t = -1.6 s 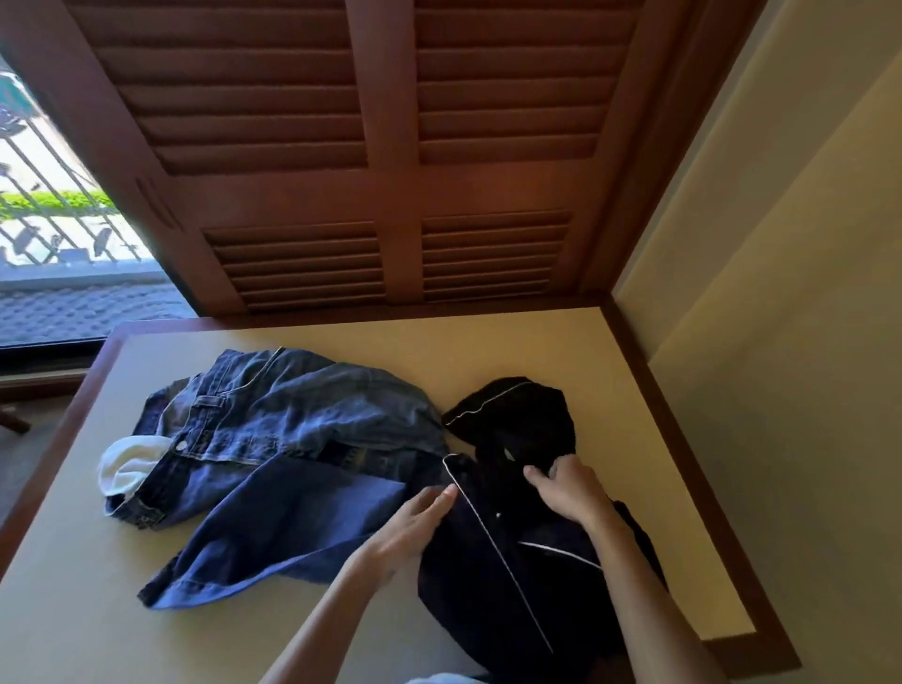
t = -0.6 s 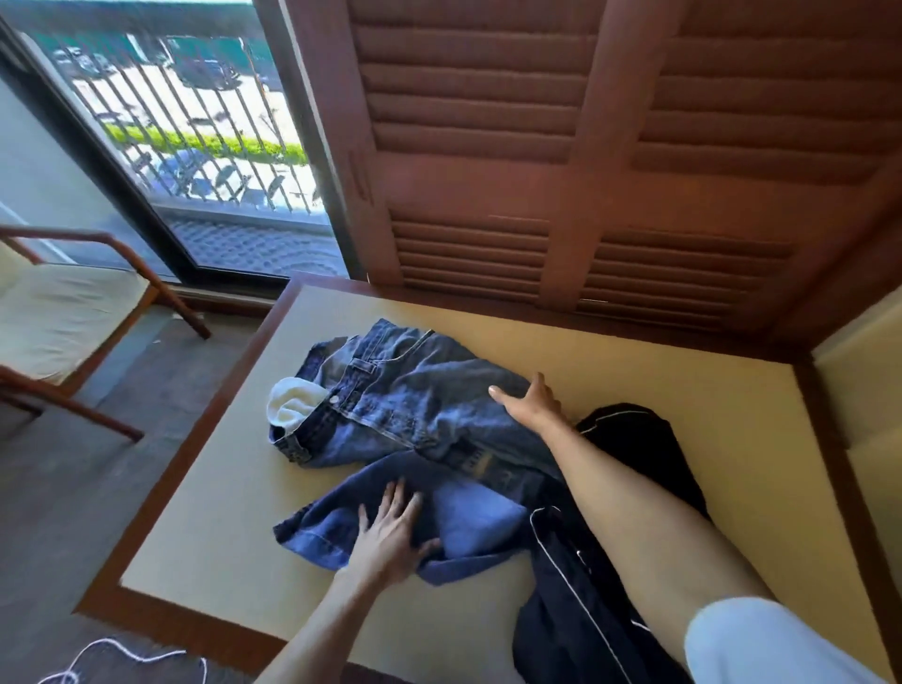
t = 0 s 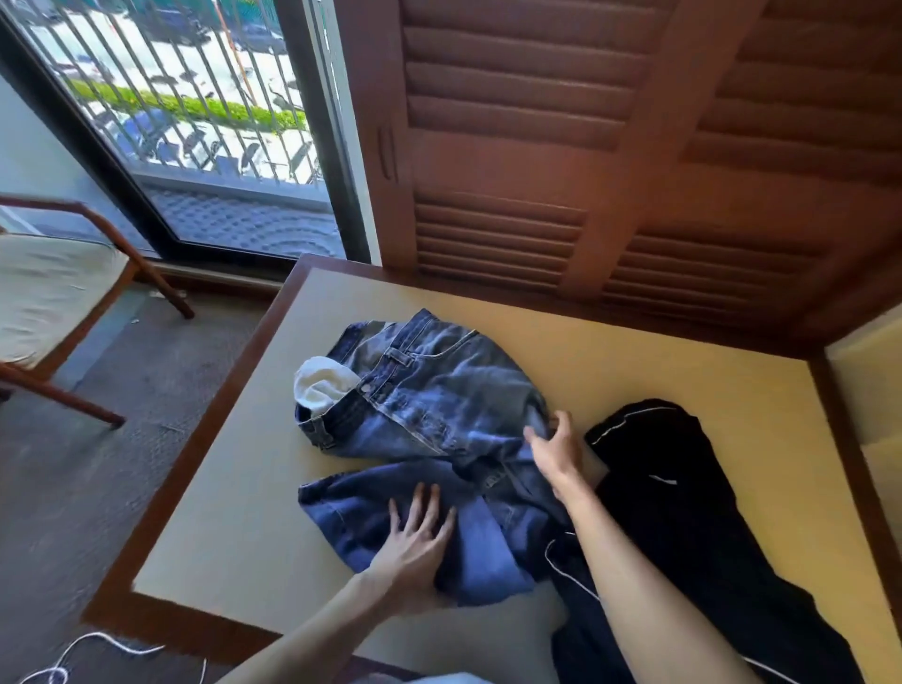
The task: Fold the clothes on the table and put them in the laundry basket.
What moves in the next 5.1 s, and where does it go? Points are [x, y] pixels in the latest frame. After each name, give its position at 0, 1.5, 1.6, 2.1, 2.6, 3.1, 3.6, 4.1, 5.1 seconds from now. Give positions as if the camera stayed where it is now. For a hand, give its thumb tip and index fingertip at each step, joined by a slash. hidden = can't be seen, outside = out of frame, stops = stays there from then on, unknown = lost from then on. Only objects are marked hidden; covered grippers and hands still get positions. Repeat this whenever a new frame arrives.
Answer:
blue denim jeans: [437, 451] [438, 426] [448, 439] [480, 500] [492, 502] [509, 495] [518, 507] [516, 498] [499, 479]
black shirt with white piping: [684, 550] [684, 550] [684, 550] [684, 550] [703, 599] [705, 598] [704, 552] [673, 527] [667, 513]
left hand: [448, 610]/[440, 520] [437, 410]/[391, 393] [445, 431]/[409, 416] [555, 452]/[520, 377] [495, 466]/[542, 434] [566, 533]/[546, 462] [588, 527]/[571, 449] [673, 536]/[601, 429] [571, 555]/[552, 484]
right hand: [522, 434]/[545, 423] [471, 428]/[495, 419] [485, 436]/[509, 428] [514, 521]/[525, 473] [619, 590]/[663, 520] [648, 636]/[680, 571] [665, 573]/[673, 571] [675, 520]/[680, 512] [599, 563]/[614, 534]

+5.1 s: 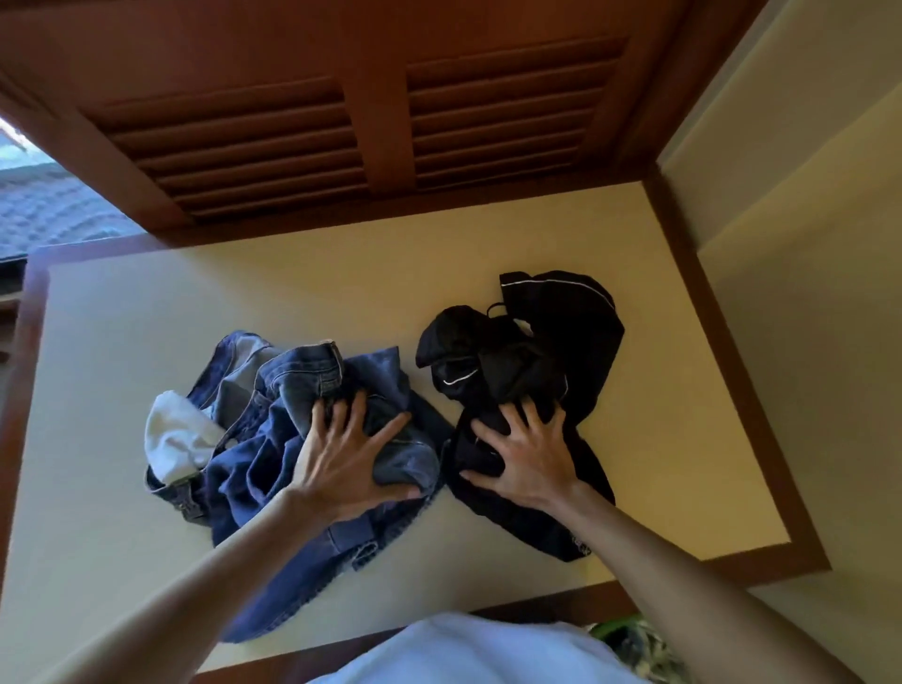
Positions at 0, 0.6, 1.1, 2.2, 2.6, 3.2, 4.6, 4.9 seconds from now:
blue denim jeans: [296, 465] [307, 451] [316, 490] outside hidden outside outside outside
black shirt with white piping: [524, 395] [526, 412] [525, 387] outside outside outside stops
left hand: [424, 489]/[402, 418] [378, 425]/[333, 405] [363, 420]/[319, 399] unknown
right hand: [464, 475]/[481, 435] [475, 483]/[483, 437] [480, 449]/[504, 436] outside outside outside outside outside

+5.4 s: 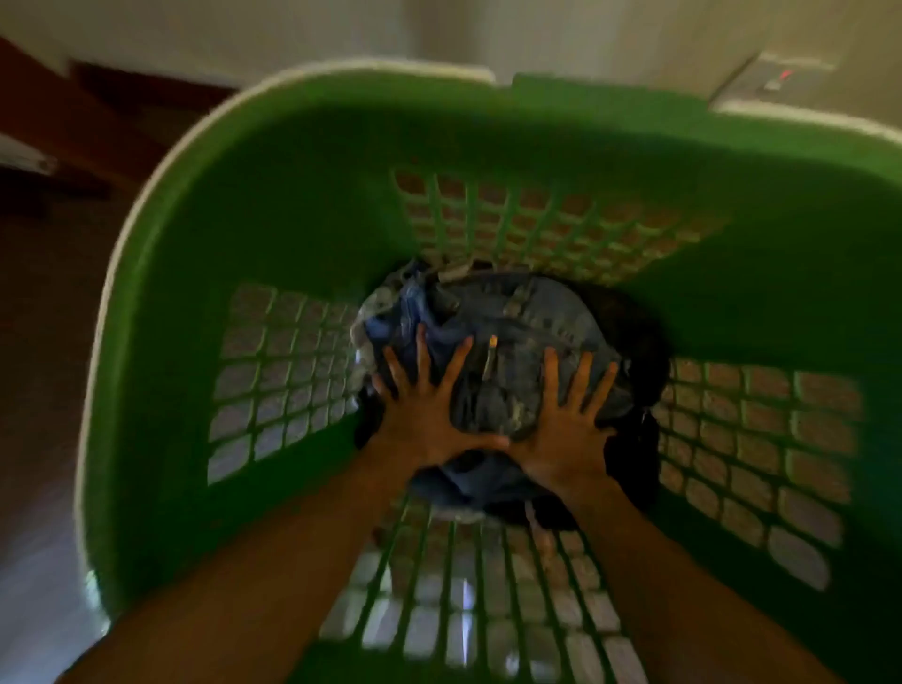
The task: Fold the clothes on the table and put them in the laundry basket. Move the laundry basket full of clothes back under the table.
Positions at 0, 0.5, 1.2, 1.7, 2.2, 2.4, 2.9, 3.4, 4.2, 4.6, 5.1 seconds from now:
blue denim jeans: [493, 374] [501, 372] [499, 370] [506, 389] [555, 585] [555, 585] [555, 585] [608, 575] hidden hidden hidden
black shirt with white piping: [634, 381] [634, 381] [634, 381] [634, 381] [634, 381] [634, 381] [634, 381] [560, 552] outside outside outside
green laundry basket with white handles: [507, 395] [507, 395] [507, 395] [507, 395] [525, 435] [580, 505] [557, 590] [558, 606] hidden hidden hidden
left hand: [505, 439]/[462, 338] [476, 492]/[449, 363] [503, 438]/[482, 294] [473, 388]/[469, 280] [156, 519]/[113, 452] unknown
right hand: [477, 435]/[553, 349] [565, 467]/[571, 371] [506, 430]/[554, 303] [556, 427]/[591, 315] outside outside unknown

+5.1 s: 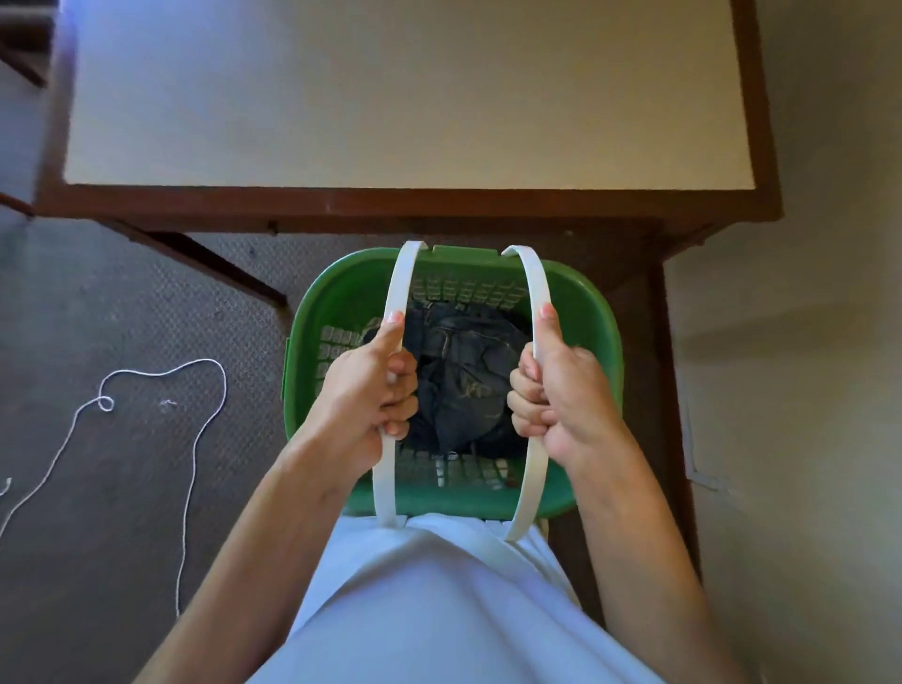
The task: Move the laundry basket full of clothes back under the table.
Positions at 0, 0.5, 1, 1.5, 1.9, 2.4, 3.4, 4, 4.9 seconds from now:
blue denim jeans: [458, 374] [155, 436] outside outside outside outside outside outside [106, 112]
black shirt with white piping: [500, 443] [298, 467] [57, 439] outside outside outside outside outside [64, 156]
green laundry basket with white handles: [454, 384] [122, 451] outside outside outside outside outside outside [98, 118]
left hand: [402, 311]/[391, 369] [23, 413]/[4, 471] outside outside outside outside outside outside [97, 43]/[114, 16]
right hand: [545, 304]/[546, 375] [161, 338]/[167, 403] outside outside outside outside outside outside [88, 185]/[108, 209]

